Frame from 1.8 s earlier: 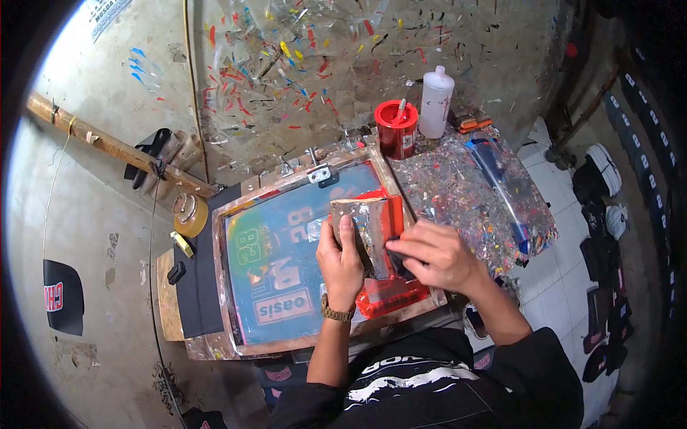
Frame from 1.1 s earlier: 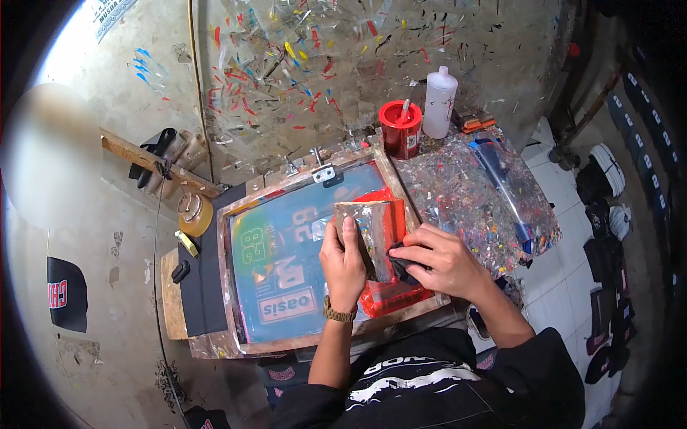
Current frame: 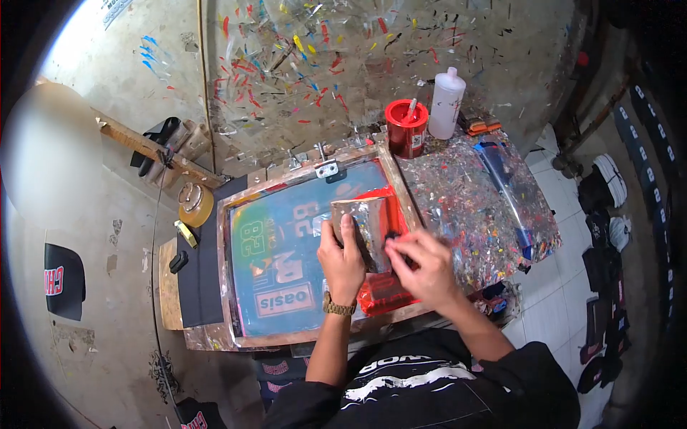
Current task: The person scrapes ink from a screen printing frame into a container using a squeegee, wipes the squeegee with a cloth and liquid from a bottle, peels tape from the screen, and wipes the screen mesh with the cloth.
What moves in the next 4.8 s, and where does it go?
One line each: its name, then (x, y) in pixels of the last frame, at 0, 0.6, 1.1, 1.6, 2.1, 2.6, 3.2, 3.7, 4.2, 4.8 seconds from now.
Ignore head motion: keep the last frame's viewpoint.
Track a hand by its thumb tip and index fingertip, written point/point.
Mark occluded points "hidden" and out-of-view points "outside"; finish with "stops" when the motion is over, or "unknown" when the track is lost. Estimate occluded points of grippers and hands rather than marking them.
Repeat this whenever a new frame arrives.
wooden squeegee with orange blade: (362, 234) (355, 240) (360, 242) (361, 251) (358, 252) (368, 261) (388, 267) (377, 256) (384, 244) (409, 236)
small black rag: (395, 242) (390, 245) (392, 249) (394, 243) (398, 262) (427, 297) (538, 301) hidden hidden hidden
navy blue cloth: (494, 160) (494, 160) (494, 160) (494, 160) (494, 160) (494, 160) (494, 160) (493, 158) (501, 116) (425, 191)
left hand: (345, 217)/(346, 234) (338, 224)/(339, 235) (343, 227)/(344, 240) (347, 235)/(350, 244) (336, 235)/(343, 250) (348, 237)/(357, 238) (374, 246)/(374, 237) (356, 238)/(363, 231) (361, 230)/(373, 224) (382, 223)/(391, 230)
right hand: (392, 251)/(394, 243) (386, 253)/(390, 249) (388, 258)/(389, 254) (391, 255)/(392, 251) (393, 272)/(390, 263) (425, 311)/(422, 303) (534, 297)/(538, 300) (490, 144)/(496, 142) (505, 103)/(504, 106) (440, 210)/(429, 191)

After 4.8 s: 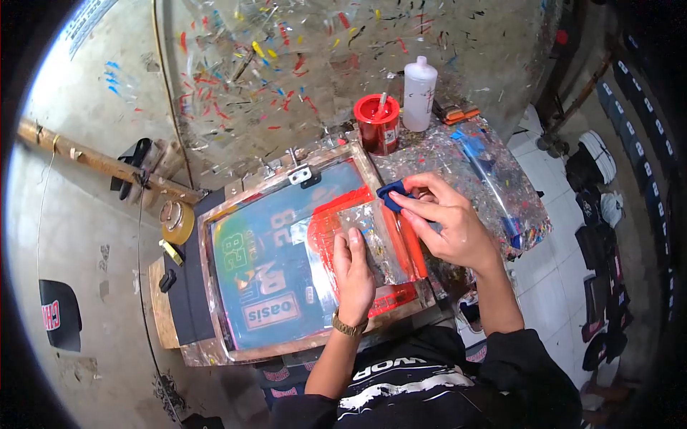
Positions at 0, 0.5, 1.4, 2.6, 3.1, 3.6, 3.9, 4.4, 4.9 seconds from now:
wooden squeegee with orange blade: (382, 242) (341, 231) (338, 244) (356, 242) (340, 228) (364, 228) (375, 228) (397, 214) (467, 133)
navy blue cloth: (393, 195) (372, 237) (380, 265) (366, 216) (411, 271) (442, 244) (461, 246) (439, 254) (495, 154)
left hand: (352, 232)/(363, 237) (303, 229)/(317, 233) (293, 232)/(318, 220) (308, 232)/(326, 238) (299, 220)/(319, 225) (329, 216)/(341, 207) (347, 212)/(360, 204) (368, 215)/(379, 209) (392, 218)/(400, 217)
right hand: (410, 215)/(396, 196) (388, 255)/(368, 242) (368, 268)/(364, 255) (370, 244)/(354, 227) (416, 269)/(408, 264) (452, 243)/(435, 235) (454, 238)/(454, 243) (427, 258)/(429, 233) (480, 148)/(484, 158)

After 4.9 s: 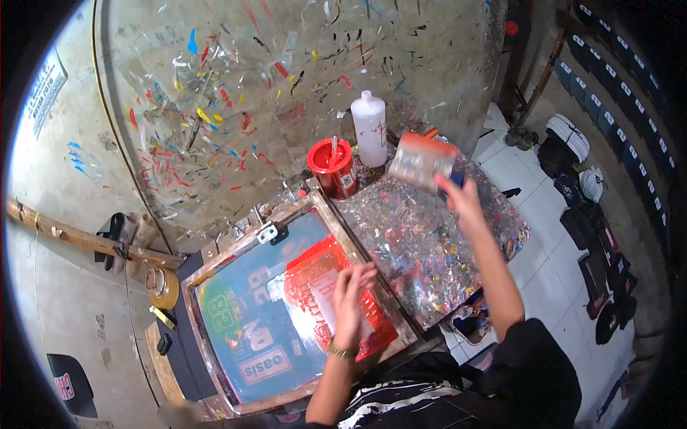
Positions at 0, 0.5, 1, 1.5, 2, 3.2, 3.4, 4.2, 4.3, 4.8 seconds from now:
wooden squeegee with orange blade: (423, 163) (406, 128) stops
navy blue cloth: (454, 180) (434, 131) (405, 157) stops
red ink-covered tape: (335, 298) (335, 298) (335, 298) (335, 298) (334, 305) (397, 304) (414, 305) (456, 309) (465, 315) (496, 322)
left hand: (355, 271)/(364, 267) (246, 340)/(254, 340) (221, 305)/(226, 306) (217, 302)/(219, 304) (222, 299)/(224, 303) (249, 296)/(249, 299) (252, 296)/(253, 299) stops
right hand: (438, 178)/(444, 186) (419, 124)/(422, 131) (400, 136)/(410, 104) (256, 288)/(256, 270) (268, 286)/(279, 275) (401, 347)/(420, 348) (426, 347)/(447, 351) (521, 303)/(544, 309) (537, 302)/(560, 306) (568, 301)/(582, 306)

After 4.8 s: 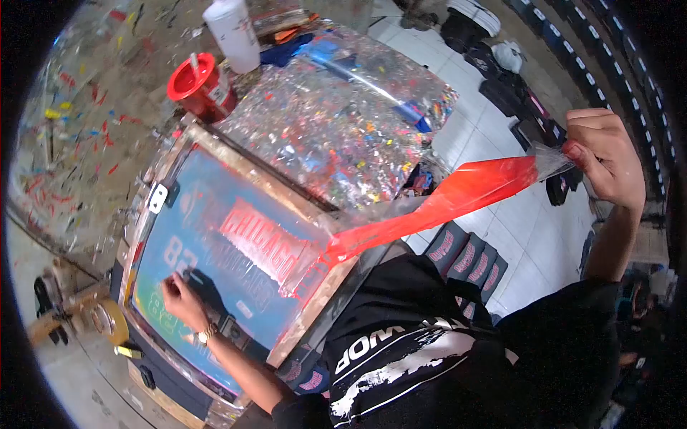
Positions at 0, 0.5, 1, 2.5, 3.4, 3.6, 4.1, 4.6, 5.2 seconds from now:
red ink-covered tape: (456, 195) (486, 203) (541, 193) (486, 188) (456, 194) (451, 195) (438, 194) (432, 187) (419, 195)
left hand: (174, 272)/(178, 277) (170, 274)/(173, 280) (168, 277)/(172, 282) (162, 281)/(168, 286) (165, 281)/(171, 287) (163, 281)/(171, 287) (148, 295)/(156, 300) (194, 340)/(192, 346) (229, 358)/(234, 363)
right hand: (565, 145)/(580, 153) (588, 149)/(606, 170) (607, 158)/(614, 184) (514, 183)/(516, 180) (489, 184)/(486, 184) (481, 186)/(478, 187) (465, 191)/(464, 192) (445, 183)/(448, 182) (423, 215)/(426, 205)

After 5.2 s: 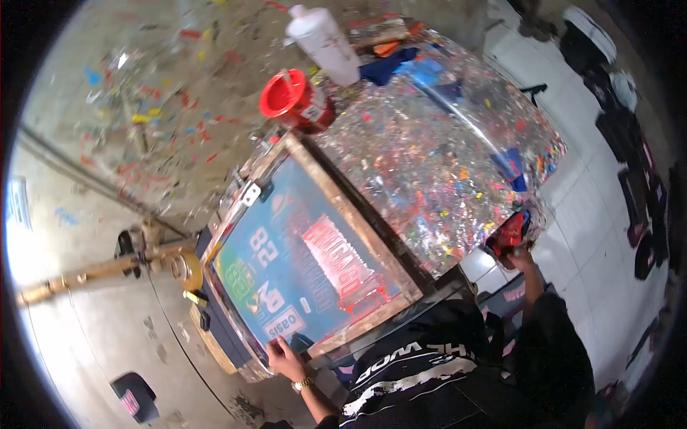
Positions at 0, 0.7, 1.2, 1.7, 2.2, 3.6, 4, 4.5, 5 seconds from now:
navy blue cloth: (385, 66) (385, 66) (375, 42) (327, 8) (321, 35) (338, 292) (309, 311) (298, 301) (304, 303)
red ink-covered tape: (511, 233) (470, 278) stops
translucent white plastic bottle: (324, 45) (324, 45) (324, 45) (326, 46) (326, 96) (268, 354) (287, 324) (298, 319) (297, 320)
left hand: (278, 337)/(280, 342) (286, 343)/(289, 347) (286, 344)/(289, 347) (287, 344)/(290, 349) (278, 332)/(266, 329) (281, 353)/(250, 344) (295, 349)/(254, 327) (298, 348)/(262, 322) (298, 350)/(264, 321)
right hand: (507, 256)/(514, 246) (375, 102)/(386, 87) (367, 40)/(362, 34) (290, 41)/(319, 10) (279, 100)/(289, 45) (327, 303)/(312, 295) (299, 326)/(285, 313) (286, 320)/(277, 301) (290, 317)/(284, 299)

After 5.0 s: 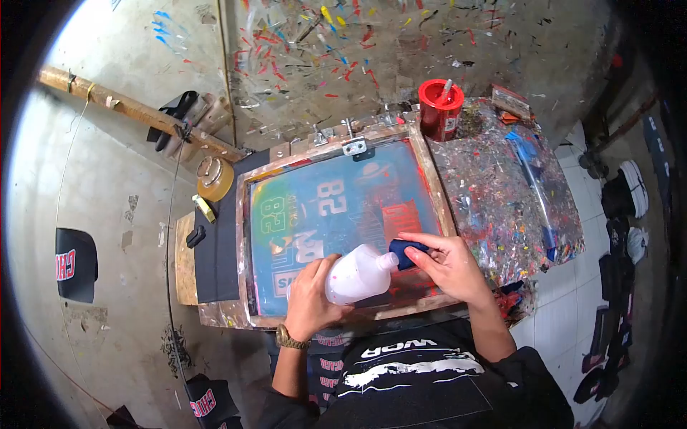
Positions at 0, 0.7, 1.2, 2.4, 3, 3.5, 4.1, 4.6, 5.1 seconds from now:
translucent white plastic bottle: (349, 277) (346, 279) (342, 277) (332, 268) (332, 265) (331, 265) (330, 264) (334, 263) (385, 161)
left hand: (349, 304)/(340, 257) (347, 308)/(337, 261) (336, 302)/(332, 255) (330, 289)/(336, 244) (329, 284)/(337, 241) (328, 284)/(338, 240) (328, 283)/(337, 240) (332, 284)/(336, 239) (417, 201)/(398, 156)
right hand: (409, 255)/(401, 239) (414, 258)/(398, 241) (415, 259)/(399, 243) (418, 256)/(403, 241) (422, 254)/(405, 241) (422, 254)/(405, 241) (422, 255)/(404, 241) (423, 248)/(403, 236) (421, 247)/(403, 237)

